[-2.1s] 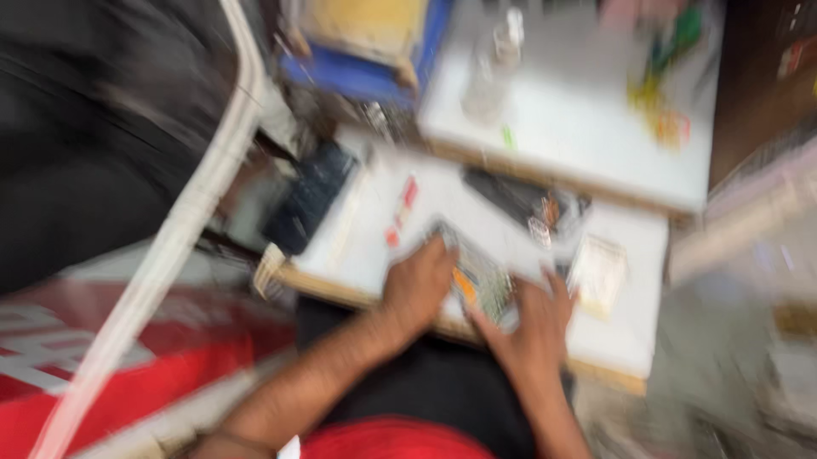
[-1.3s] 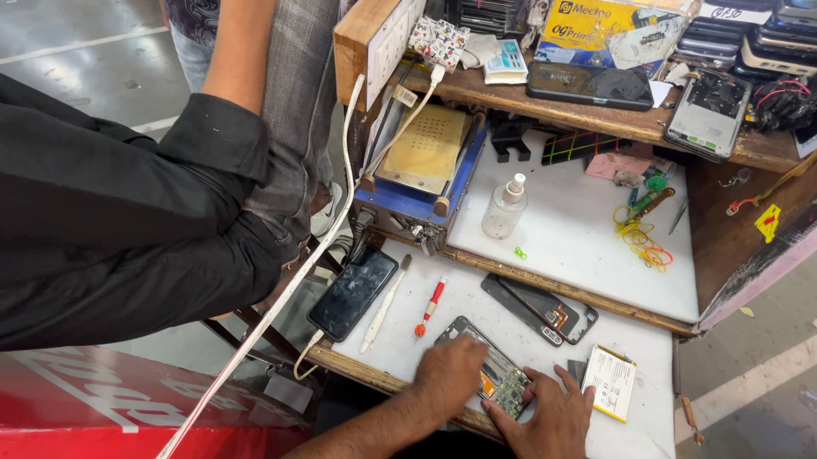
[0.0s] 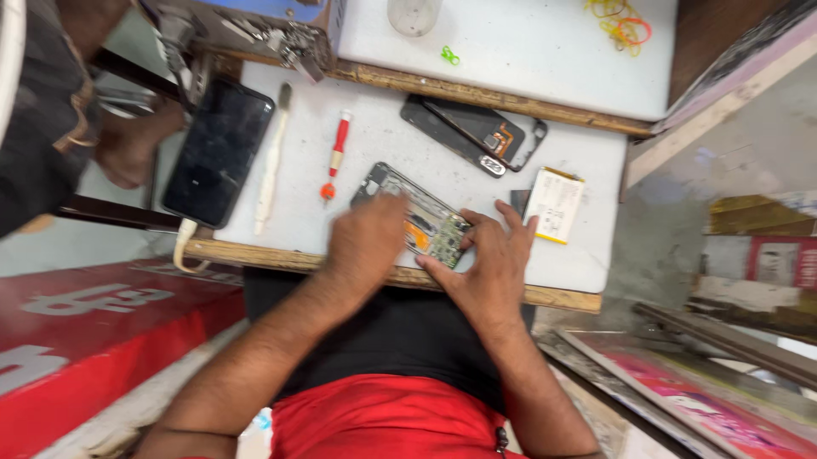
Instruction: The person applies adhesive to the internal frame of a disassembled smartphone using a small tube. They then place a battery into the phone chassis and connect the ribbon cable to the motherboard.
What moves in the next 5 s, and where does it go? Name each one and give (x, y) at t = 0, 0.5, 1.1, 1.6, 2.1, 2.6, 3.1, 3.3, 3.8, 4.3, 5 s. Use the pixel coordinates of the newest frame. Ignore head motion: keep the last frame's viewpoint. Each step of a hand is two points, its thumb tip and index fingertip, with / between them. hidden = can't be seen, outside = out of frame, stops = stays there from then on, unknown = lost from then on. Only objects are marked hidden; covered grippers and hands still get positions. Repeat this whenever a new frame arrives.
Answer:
open smartphone chassis: (414, 217) (419, 212) (412, 213) (415, 212) (415, 213) (415, 212) (414, 214) (419, 214) (421, 214) (425, 214) (462, 257)
white toothbrush: (272, 158) (272, 158) (272, 158) (272, 158) (332, 177) (396, 224) (370, 215) (309, 174) (351, 195) (343, 205) (337, 216)
left hand: (401, 209)/(404, 194) (405, 212)/(411, 197) (418, 224)/(423, 208) (320, 156)/(307, 141) (324, 208)/(325, 177) (356, 248)/(395, 217) (358, 220)/(353, 205) (314, 188)/(298, 193) (343, 192)/(327, 182) (328, 213)/(314, 201) (382, 247)/(384, 225)
right hand: (425, 262)/(467, 244) (426, 259)/(471, 245) (430, 261)/(467, 244) (427, 257)/(462, 229) (431, 257)/(468, 220) (431, 256)/(471, 220) (432, 261)/(469, 229) (435, 261)/(471, 241) (444, 259)/(478, 234) (444, 260)/(479, 236) (512, 277)/(546, 234)

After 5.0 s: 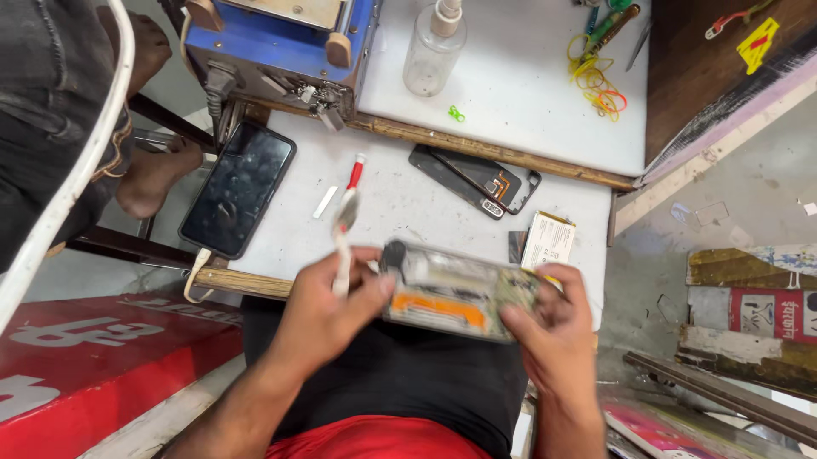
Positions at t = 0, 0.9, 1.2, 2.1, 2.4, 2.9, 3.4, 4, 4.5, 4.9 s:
open smartphone chassis: (460, 293) (457, 315) (450, 288) (427, 249) stops
white and yellow phone battery: (549, 244) (549, 244) (549, 244) (549, 244) (549, 244) (563, 247) (467, 326) (368, 256) (423, 253) (424, 252)
white toothbrush: (343, 255) (326, 284) (333, 255) (309, 199) (317, 204) stops
left hand: (385, 284)/(387, 263) (380, 311)/(389, 293) (347, 271)/(342, 235) (325, 227)/(320, 208) (330, 233)/(327, 219) (335, 250)/(337, 238) (422, 327)/(426, 314) (341, 236)/(352, 218) (416, 232)/(408, 206) (420, 274)/(418, 244)
right hand: (507, 313)/(538, 272) (529, 335)/(515, 292) (514, 311)/(512, 274) (467, 271)/(489, 232) (541, 262)/(561, 241) (553, 248)/(600, 207) (467, 330)/(490, 318) (522, 300)/(525, 294) (471, 287)/(469, 270) (462, 292)/(461, 275)

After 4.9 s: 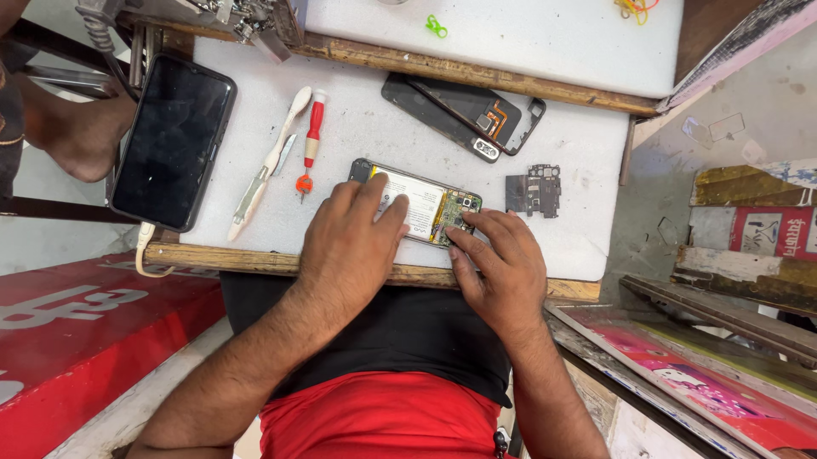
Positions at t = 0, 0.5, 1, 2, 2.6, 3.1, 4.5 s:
left hand: (405, 231)/(400, 196) (415, 250)/(433, 221) (416, 254)/(434, 218) (415, 250)/(428, 219) (400, 250)/(416, 226) (416, 256)/(435, 231) (425, 243)/(448, 216)

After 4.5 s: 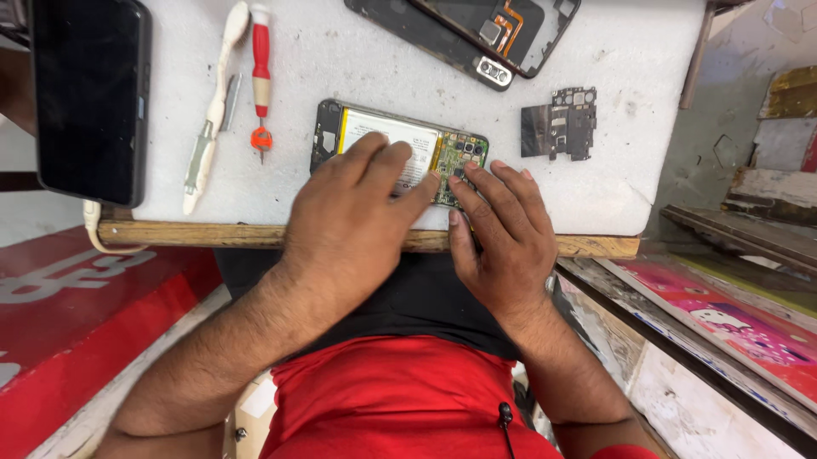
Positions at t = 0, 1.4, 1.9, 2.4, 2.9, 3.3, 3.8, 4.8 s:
open smartphone chassis: (400, 154) (400, 153) (410, 158) (420, 166) (404, 163) (397, 174) stops
white and yellow phone battery: (391, 150) (405, 140) (399, 150) (393, 159) (388, 168) (372, 182) stops
black motherboard cover plate: (559, 125) (559, 125) (559, 125) (559, 125) (559, 125) (559, 125) (559, 125) (485, 229)
left hand: (407, 207)/(433, 173) (429, 174)/(436, 169) (436, 179)/(430, 157) (438, 175)/(428, 160) (385, 219)/(376, 148) (387, 223)/(366, 158) (385, 218)/(368, 161) (433, 292)/(428, 256)
right hand: (459, 212)/(453, 179) (460, 207)/(458, 180) (462, 208)/(459, 182) (462, 212)/(456, 186) (438, 221)/(436, 189) (447, 214)/(450, 171) (439, 217)/(440, 176) (499, 246)/(528, 223)

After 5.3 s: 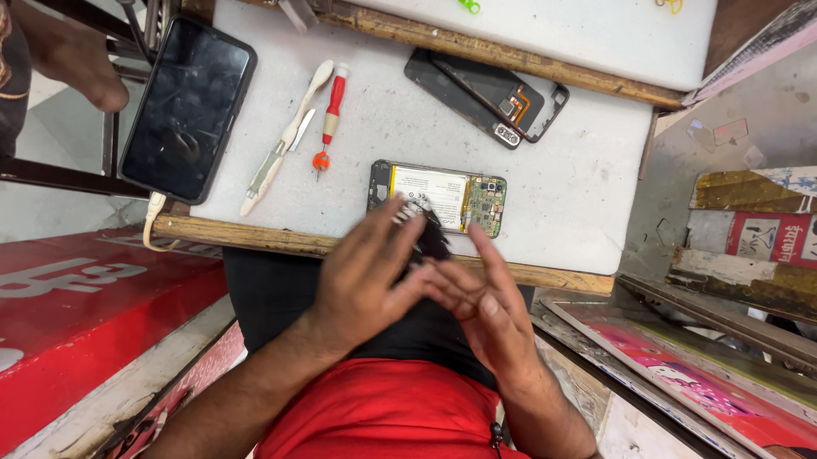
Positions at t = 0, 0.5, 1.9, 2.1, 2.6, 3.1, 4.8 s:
black motherboard cover plate: (423, 231) hidden (473, 207) stops
left hand: (429, 270)/(417, 214) outside (463, 230)/(479, 200) (459, 225)/(472, 204) (457, 227)/(471, 198) (305, 124)/(282, 97) unknown
right hand: (488, 298)/(475, 235) (559, 215)/(555, 204) (493, 216)/(505, 192) (485, 225)/(498, 196) (485, 222)/(492, 196) (489, 218)/(489, 193) (492, 219)/(492, 196)

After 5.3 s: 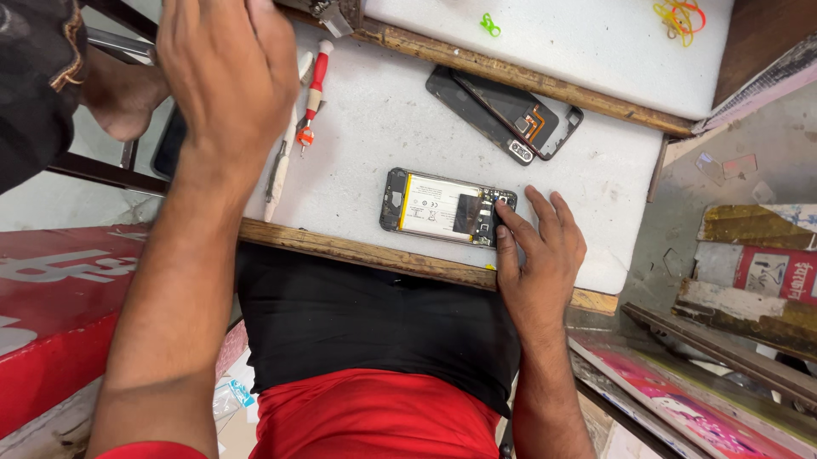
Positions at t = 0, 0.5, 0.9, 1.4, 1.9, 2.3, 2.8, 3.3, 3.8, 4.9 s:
red precision screwdriver: (314, 97) (314, 97) (314, 97) (314, 97) (314, 97) (314, 97) (310, 98) (354, 119) (369, 128) (458, 188)
left hand: (256, 3)/outside (351, 120)/(355, 104) (285, 79)/(282, 60) (330, 107)/(303, 88) (297, 5)/(289, 4) (336, 112)/(308, 99) (322, 110)/(304, 91) (365, 127)/(320, 73) (372, 135)/(342, 83) (457, 202)/(441, 141)
right hand: (500, 231)/(501, 208) (499, 233)/(501, 207) (498, 232)/(498, 210) (498, 232)/(499, 209) (498, 233)/(500, 210) (496, 232)/(497, 208) (494, 232)/(496, 208) (495, 231)/(497, 208) (496, 232)/(497, 208) (484, 241)/(497, 210)

